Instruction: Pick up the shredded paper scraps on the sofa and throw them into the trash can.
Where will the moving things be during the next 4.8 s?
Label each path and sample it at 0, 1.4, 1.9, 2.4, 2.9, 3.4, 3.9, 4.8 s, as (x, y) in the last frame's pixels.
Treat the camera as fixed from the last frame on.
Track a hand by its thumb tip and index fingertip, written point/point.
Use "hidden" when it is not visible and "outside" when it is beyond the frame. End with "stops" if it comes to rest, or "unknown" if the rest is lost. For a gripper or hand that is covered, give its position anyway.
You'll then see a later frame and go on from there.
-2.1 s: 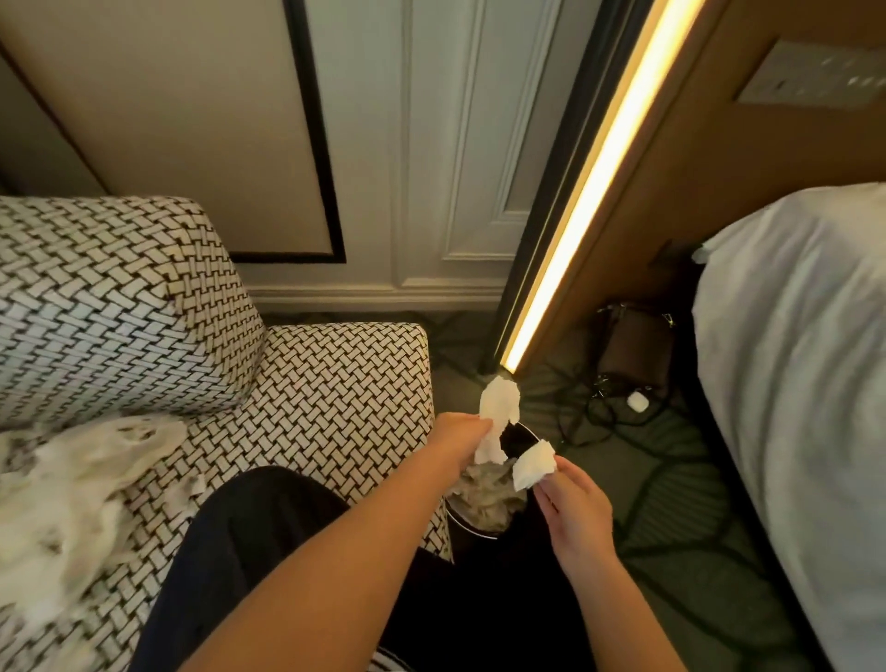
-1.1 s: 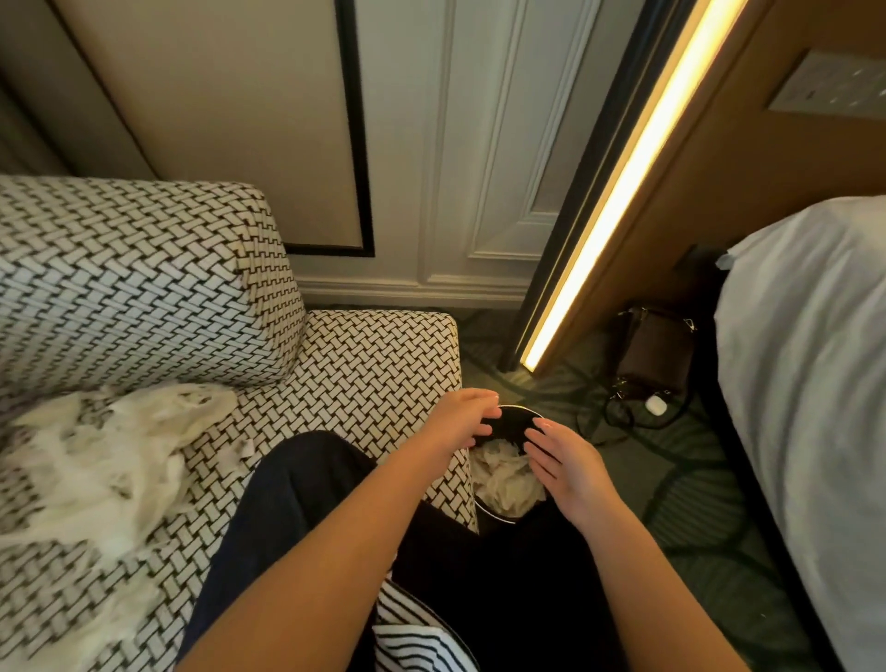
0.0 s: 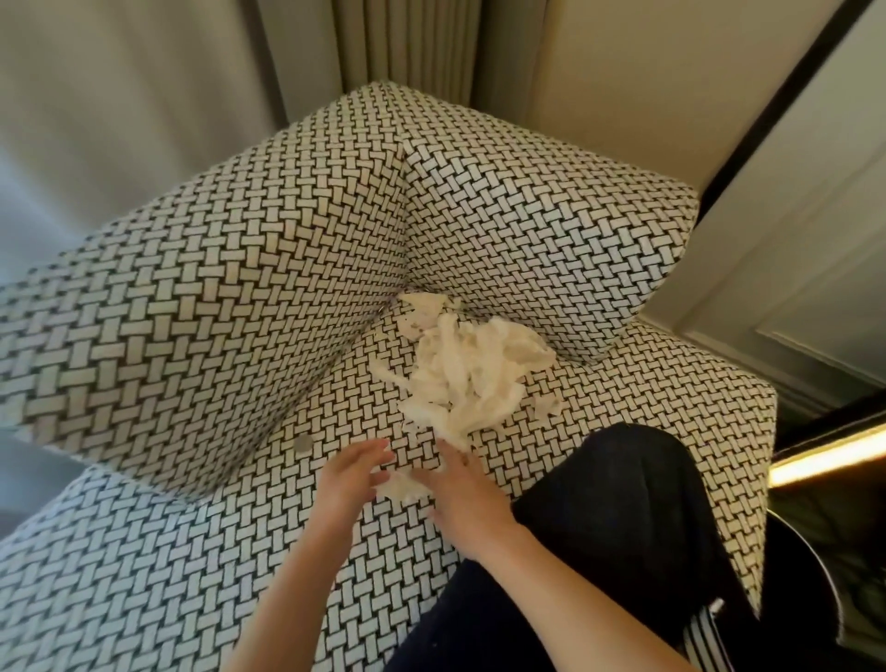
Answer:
twisted white paper scrap: (404, 486) (555, 345) (679, 346) outside outside (879, 568) hidden hidden
ragged white paper scrap: (440, 418) (443, 415) (547, 364) outside (882, 506) (844, 539) hidden hidden
left hand: (381, 446)/(388, 439) (434, 411)/(434, 425) (550, 355)/(537, 375) outside outside/(865, 497) (874, 522)/(826, 517) (834, 438)/(812, 440) (434, 358)/(444, 359)
right hand: (438, 498)/(408, 458) (568, 362)/(561, 358) (687, 364)/(674, 356) outside outside outside/(884, 575) outside/(872, 490) (502, 380)/(486, 344)

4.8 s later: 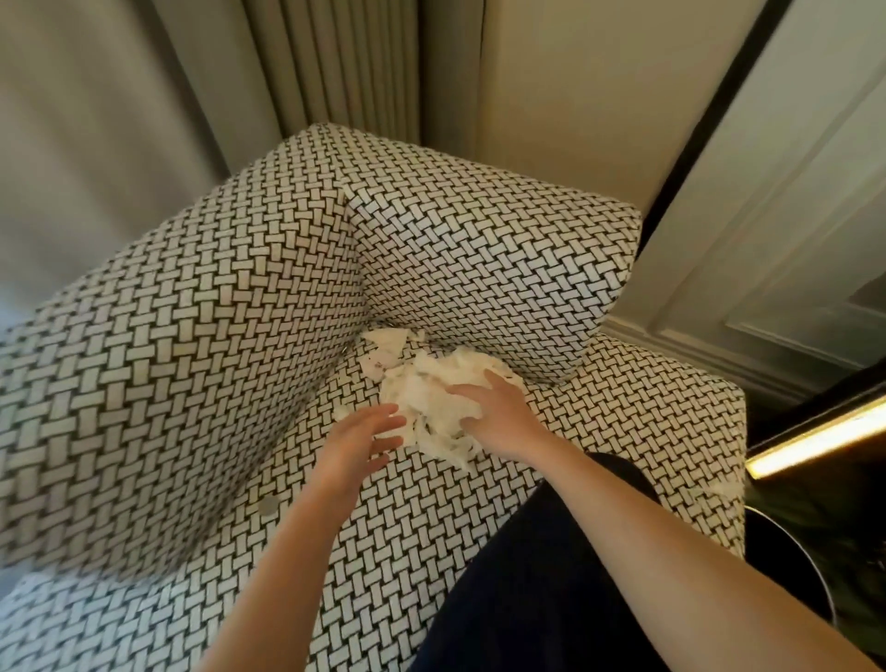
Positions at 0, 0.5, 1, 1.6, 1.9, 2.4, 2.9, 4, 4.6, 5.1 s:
large white paper scrap with tail: (478, 374) (469, 389) (527, 363) (577, 364) (584, 374) (617, 389) (599, 410) outside outside outside
long white paper scrap: hidden hidden (450, 392) (498, 392) (502, 357) (510, 350) (549, 353) (868, 451) (852, 533) (821, 588)
left hand: (390, 408)/(401, 407) (376, 435)/(386, 432) (449, 428)/(444, 403) (493, 399)/(491, 388) (488, 356)/(493, 344) (507, 348)/(501, 325) (555, 368)/(540, 330) (855, 408)/(841, 398) (865, 501)/(848, 491) (853, 514)/(845, 510)
right hand: (464, 419)/(447, 382) (444, 430)/(435, 405) (537, 356)/(529, 354) (593, 338)/(592, 337) (604, 359)/(603, 338) (638, 399)/(647, 353) (636, 414)/(637, 385) outside outside outside

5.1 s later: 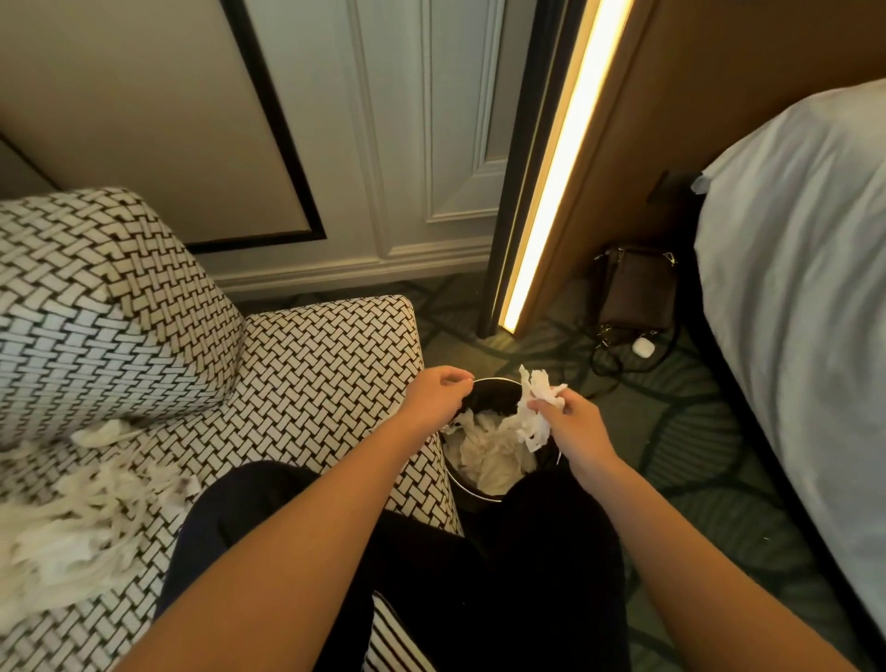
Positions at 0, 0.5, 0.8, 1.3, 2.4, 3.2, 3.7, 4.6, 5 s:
large white paper scrap with tail: (536, 409) (511, 416) (482, 438) hidden hidden hidden hidden hidden hidden
stringy white paper strip: hidden hidden hidden hidden (48, 556) (48, 556) (73, 560) (76, 490) (99, 480)
left hand: (470, 379)/(474, 373) (402, 390)/(406, 377) (405, 420)/(405, 405) (406, 426)/(403, 409) (404, 398)/(420, 382) outside/(5, 466) outside outside outside
right hand: (530, 400)/(529, 398) (520, 394)/(525, 388) (510, 394)/(521, 386) (469, 418)/(465, 413) (492, 384)/(489, 385) (124, 430)/(117, 424) (69, 582)/(68, 562) (83, 476)/(96, 465) (105, 472)/(93, 447)

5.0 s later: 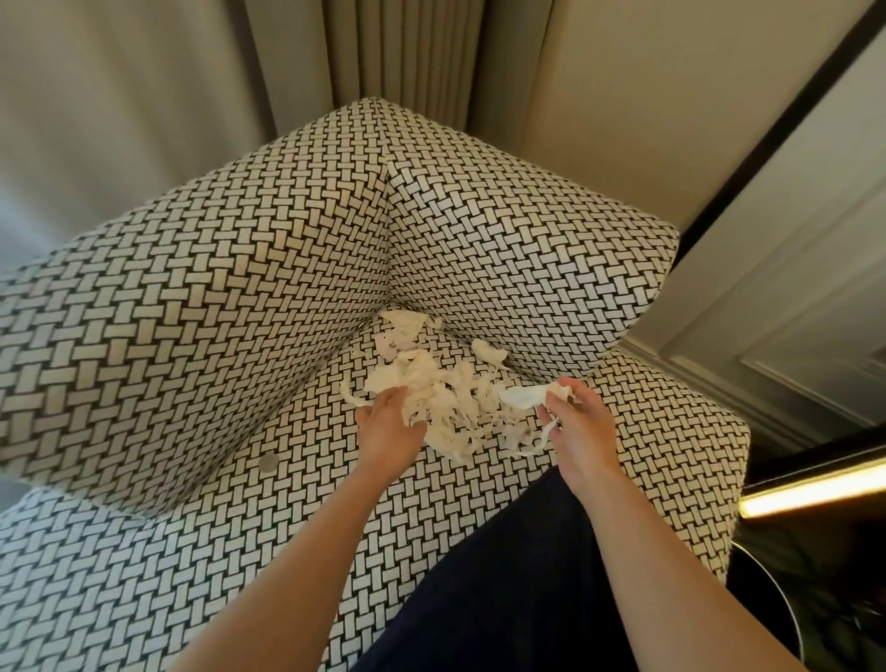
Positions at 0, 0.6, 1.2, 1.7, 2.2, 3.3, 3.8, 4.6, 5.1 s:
stringy white paper strip: (534, 398) (657, 423) (875, 580) (883, 648) (814, 600) hidden hidden hidden hidden
torn white paper scrap: (406, 380) (562, 374) (848, 528) (859, 615) (811, 626) hidden hidden hidden hidden
folded white paper scrap: hidden hidden (506, 409) (506, 409) (506, 409) (506, 409) (503, 395) (505, 401) (519, 393)
left hand: (420, 416)/(402, 382) (538, 383)/(551, 366) (813, 507)/(818, 505) (853, 588)/(823, 557) (796, 555)/(776, 529) (454, 381)/(465, 375) (399, 425)/(403, 417) (428, 435)/(466, 384) (431, 433)/(443, 426)
right hand: (544, 396)/(550, 376) (687, 426)/(684, 409) outside outside outside/(877, 638) (538, 375)/(531, 369) (478, 419)/(485, 404) (504, 410)/(508, 403) (510, 408)/(520, 397)

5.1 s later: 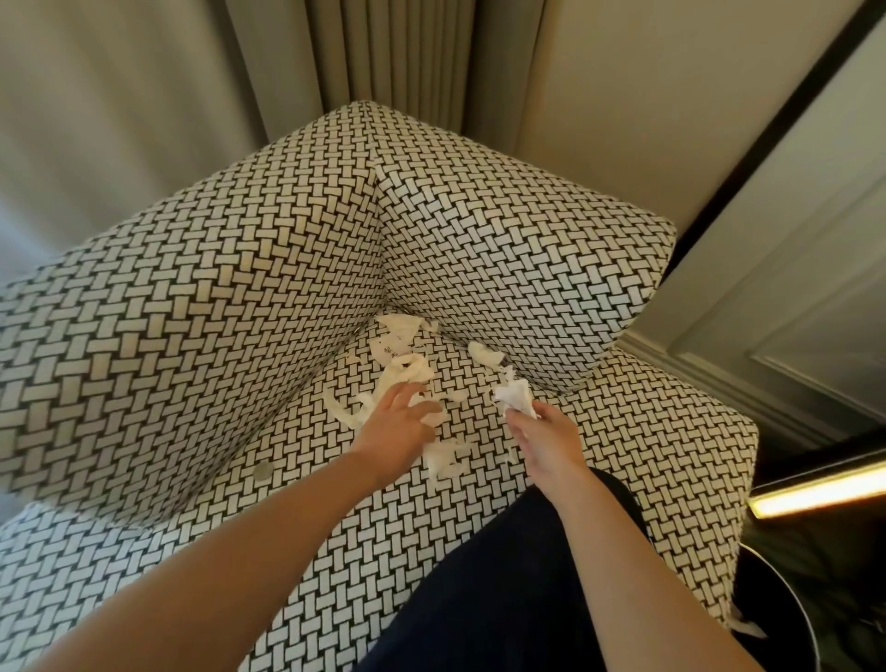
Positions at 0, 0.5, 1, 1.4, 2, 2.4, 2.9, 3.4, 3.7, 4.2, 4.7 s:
folded white paper scrap: (515, 396) (648, 396) outside outside outside (840, 634) hidden hidden hidden hidden hidden
ragged white paper scrap: (443, 446) (507, 418) (802, 457) outside (823, 628) hidden hidden hidden hidden hidden hidden
narrow white paper strip: hidden hidden hidden (426, 412) (426, 412) (426, 412) (426, 412) (426, 412) (421, 413) (414, 416) (451, 413)
left hand: (426, 439)/(438, 432) (503, 408)/(506, 396) (796, 448)/(786, 440) outside/(875, 528) (844, 585)/(830, 554) (824, 570)/(815, 554) (776, 517)/(783, 511) (582, 403)/(593, 397) (453, 412)/(464, 405) (372, 460)/(382, 450) (377, 416)/(375, 391)
right hand: (505, 413)/(516, 400) (636, 422)/(646, 404) outside outside outside outside (879, 574)/(871, 558) (637, 415)/(631, 401) (480, 396)/(482, 372) (421, 465)/(400, 415) (471, 419)/(467, 412)

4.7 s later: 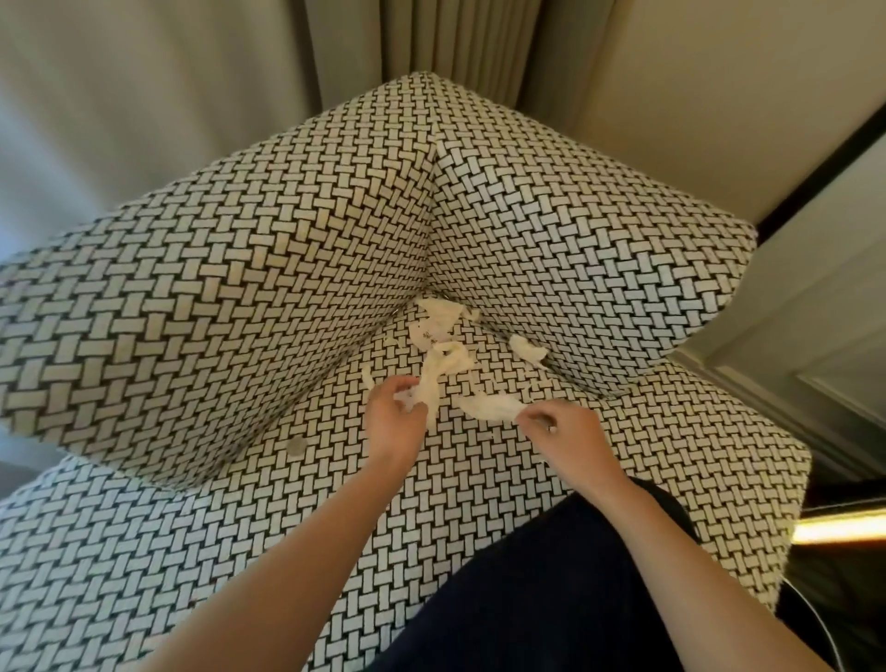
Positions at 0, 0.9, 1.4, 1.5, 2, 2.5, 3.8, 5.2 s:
narrow white paper strip: (493, 407) (557, 407) (676, 438) (730, 460) outside outside hidden hidden
long white paper shred: (421, 394) (441, 408) (572, 393) (623, 396) (831, 517) (873, 608) hidden hidden
small white paper scrap: (527, 349) (527, 349) (527, 349) (527, 349) (527, 349) (527, 349) (527, 349) (547, 351)
left hand: (416, 403)/(416, 376) (432, 439)/(452, 411) (586, 410)/(572, 378) (638, 414)/(628, 379) (880, 540)/(834, 486) outside/(865, 579) (620, 397)/(623, 392) (477, 389)/(463, 346)
right hand: (516, 416)/(511, 409) (572, 412)/(582, 412) (718, 447)/(706, 424) (778, 472)/(763, 451) outside outside (714, 459)/(695, 444) (562, 383)/(541, 354)

